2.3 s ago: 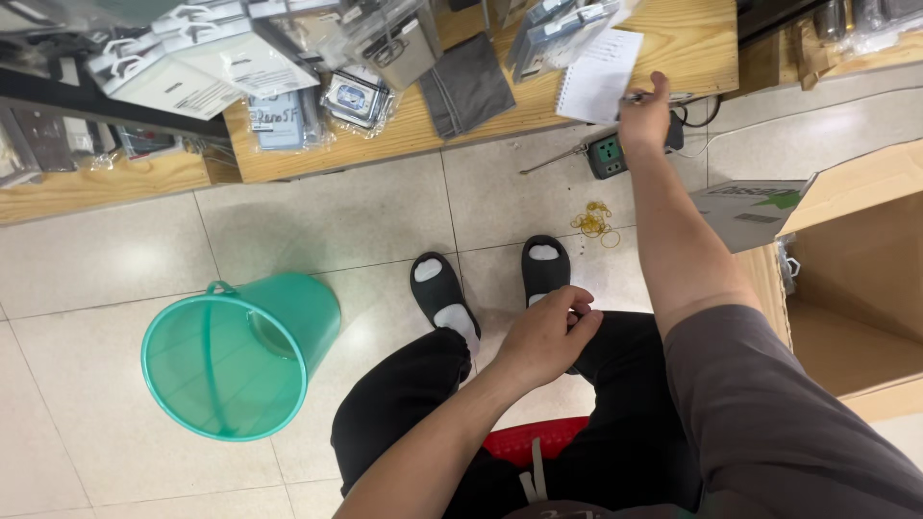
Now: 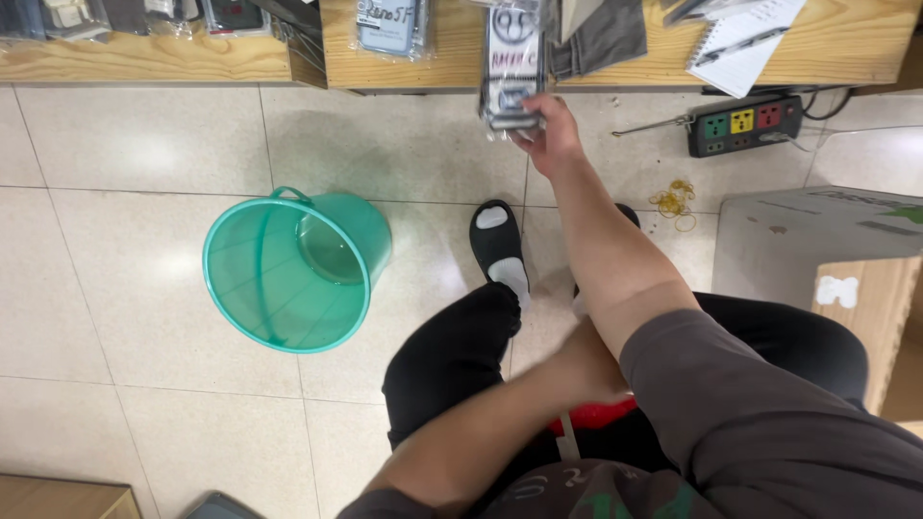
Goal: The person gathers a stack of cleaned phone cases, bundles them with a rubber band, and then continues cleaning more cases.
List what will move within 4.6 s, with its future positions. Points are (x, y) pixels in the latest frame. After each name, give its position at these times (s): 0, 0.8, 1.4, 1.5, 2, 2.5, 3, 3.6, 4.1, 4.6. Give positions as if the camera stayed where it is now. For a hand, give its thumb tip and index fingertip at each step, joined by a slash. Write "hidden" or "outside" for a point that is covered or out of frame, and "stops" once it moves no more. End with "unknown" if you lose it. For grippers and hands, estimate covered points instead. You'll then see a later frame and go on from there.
stack of bagged phone cases: (513, 61) (673, 345) (650, 501) (644, 487) (620, 444) (666, 456) (600, 189) (544, 163) (556, 163) (556, 163)
gray cleaning cloth: (603, 39) (603, 39) (603, 39) (603, 39) (603, 39) (603, 39) (603, 39) (603, 39) (596, 22) (596, 137)
left hand: (644, 363)/(612, 364) (652, 255)/(622, 206) (602, 377)/(614, 338) (591, 370)/(604, 331) (590, 355)/(584, 302) (638, 369)/(618, 300) (706, 277)/(676, 244) (665, 362)/(648, 299) (674, 371)/(655, 304) (659, 257)/(615, 199)
right hand: (523, 107)/(529, 102) (632, 351)/(719, 245) (602, 480)/(686, 347) (597, 473)/(676, 347) (578, 468)/(663, 348) (613, 447)/(700, 319) (570, 193)/(599, 164) (538, 178)/(568, 157) (567, 110)/(586, 16) (624, 132)/(616, 116)

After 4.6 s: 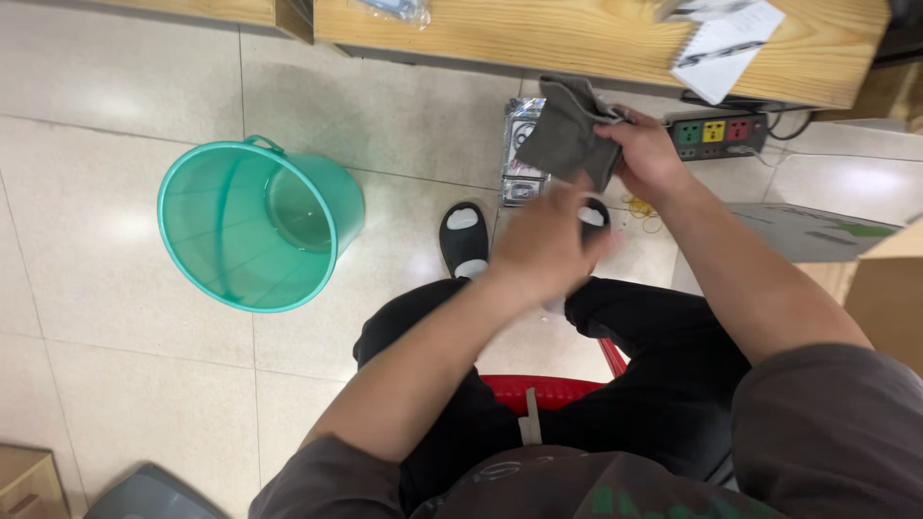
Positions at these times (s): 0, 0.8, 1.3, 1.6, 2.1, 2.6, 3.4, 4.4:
gray cleaning cloth: (573, 133) (714, 214) (754, 156) (761, 164) (766, 150) (667, 183) (628, 309) (498, 271)
green plastic bucket: (258, 223) (258, 223) (258, 223) (258, 223) (258, 223) (258, 223) (459, 302) (554, 439)
left hand: (618, 247)/(582, 189) (692, 224)/(693, 152) (574, 120)/(568, 122) (555, 134)/(540, 147) (374, 123)/(331, 105) (313, 279)/(319, 272) (375, 377)/(373, 302) (460, 450)/(433, 367)
right hand: (598, 131)/(593, 116) (839, 239)/(731, 178) (825, 153)/(810, 110) (859, 166)/(824, 114) (855, 163)/(799, 100) (744, 196)/(696, 136) (662, 334)/(659, 290) (477, 315)/(497, 275)

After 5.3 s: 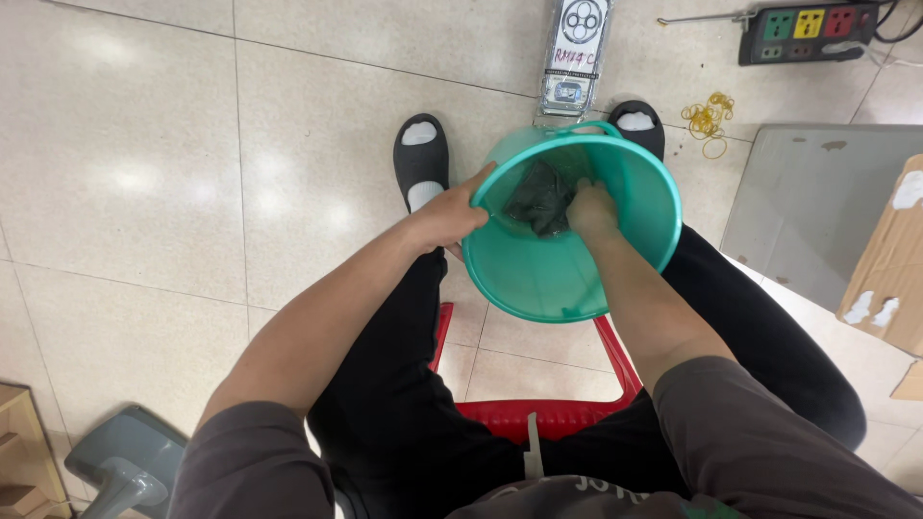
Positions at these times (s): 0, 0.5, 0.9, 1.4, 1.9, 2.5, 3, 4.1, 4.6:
gray cleaning cloth: (539, 198) (549, 203) (513, 181) (533, 195) (509, 187) (508, 190) (498, 194) (514, 218) (559, 243)
left hand: (488, 227)/(499, 170) (531, 198)/(551, 159) (518, 142)/(523, 159) (499, 168)/(509, 184) (508, 166)/(515, 172) (477, 186)/(489, 201) (462, 192)/(497, 189) (504, 188)/(513, 209) (552, 220)/(528, 224)
right hand: (566, 210)/(579, 190) (546, 198)/(564, 179) (523, 176)/(529, 185) (545, 153)/(555, 166) (510, 170)/(508, 181) (533, 166)/(539, 179) (487, 196)/(484, 211) (525, 210)/(526, 214) (577, 207)/(560, 216)

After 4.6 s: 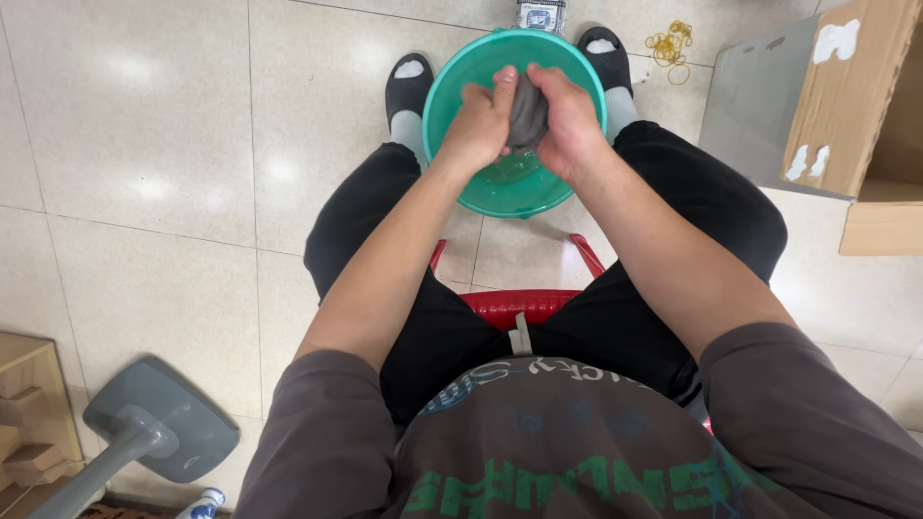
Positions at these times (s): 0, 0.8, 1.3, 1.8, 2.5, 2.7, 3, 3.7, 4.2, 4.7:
gray cleaning cloth: (525, 112) (523, 106) (537, 111) (525, 134) (516, 70) (523, 61) (530, 35) (577, 29) (528, 64) (545, 68)
left hand: (513, 73)/(501, 110) (521, 116)/(533, 97) (556, 147)/(558, 165) (556, 157)/(551, 175) (484, 29)/(488, 34) (500, 38)/(503, 29) (551, 106)/(563, 102) (475, 6)/(497, 18) (515, 42)/outside (593, 151)/(593, 114)
right hand: (537, 71)/(524, 86) (525, 81)/(526, 90) (513, 94)/(539, 103) (503, 107)/(529, 117) (515, 91)/(509, 36) (535, 46)/(521, 38) (539, 45)/(514, 53) (578, 17)/(575, 24) (555, 46)/(551, 65) (542, 88)/(545, 74)

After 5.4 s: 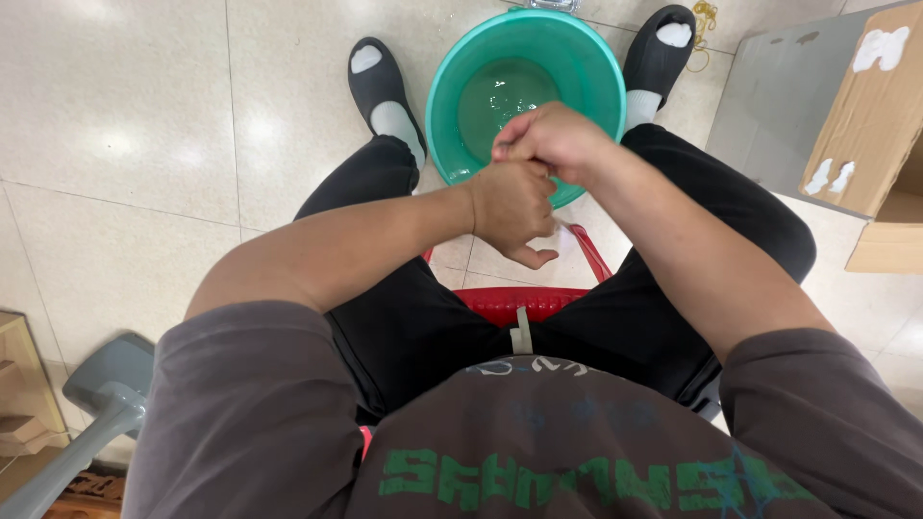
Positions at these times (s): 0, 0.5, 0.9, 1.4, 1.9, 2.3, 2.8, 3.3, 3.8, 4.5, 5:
gray cleaning cloth: hidden hidden hidden (547, 71) (501, 49) (558, 58) (568, 57) (528, 62) (505, 8) (545, 144) (468, 95)
left hand: (565, 265)/(533, 231) (538, 246)/(511, 229) (536, 227)/(525, 217) (589, 132)/(566, 138) (473, 39)/(510, 66) (578, 89)/(549, 42) (547, 74)/(540, 36) (522, 54)/(537, 50) outside/(522, 35) (595, 152)/(558, 192) outside/(404, 73)
right hand: (490, 161)/(494, 154) (485, 169)/(482, 162) (502, 162)/(486, 169) (542, 48)/(549, 59) (545, 13)/(546, 8) (556, 17)/(556, 9) outside (543, 73)/outside (519, 60)/(526, 41) (512, 114)/(518, 105) (472, 147)/(485, 56)

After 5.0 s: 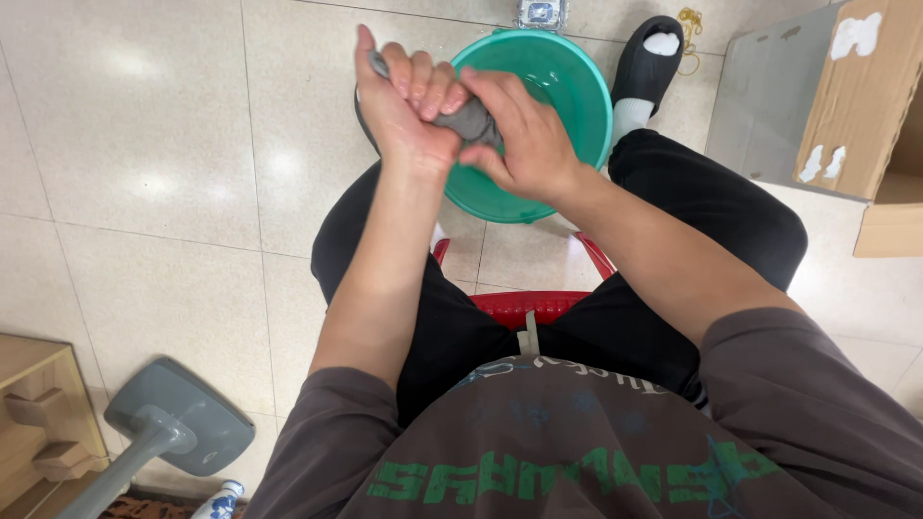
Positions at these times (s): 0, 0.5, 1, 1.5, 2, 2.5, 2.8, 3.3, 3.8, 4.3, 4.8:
gray cleaning cloth: (461, 115) hidden hidden hidden (512, 37) (477, 24) (521, 74) (555, 51) (581, 34) (600, 21) outside
green plastic bucket: (518, 125) (518, 125) (518, 125) (518, 125) (518, 125) (518, 125) (518, 125) (518, 125) (518, 125) (519, 130) (449, 44)
left hand: (360, 34)/(401, 100) (552, 169)/(554, 202) (573, 243)/(533, 239) (516, 213)/(521, 205) (497, 58)/(490, 68) (404, 12)/(443, 12) (489, 62)/(518, 63) (636, 189)/(591, 186) (559, 136)/(540, 140) (446, 138)/(453, 134) (377, 115)/(377, 108)
right hand: (468, 162)/(475, 79) (500, 128)/(504, 149) (488, 177)/(497, 195) (477, 150)/(496, 172) (513, 68)/(517, 31) (509, 43)/(503, 12) (544, 36)/(513, 66) (527, 79)/(544, 104) (512, 108)/(518, 127) (625, 13)/(630, 24) outside/(739, 2)

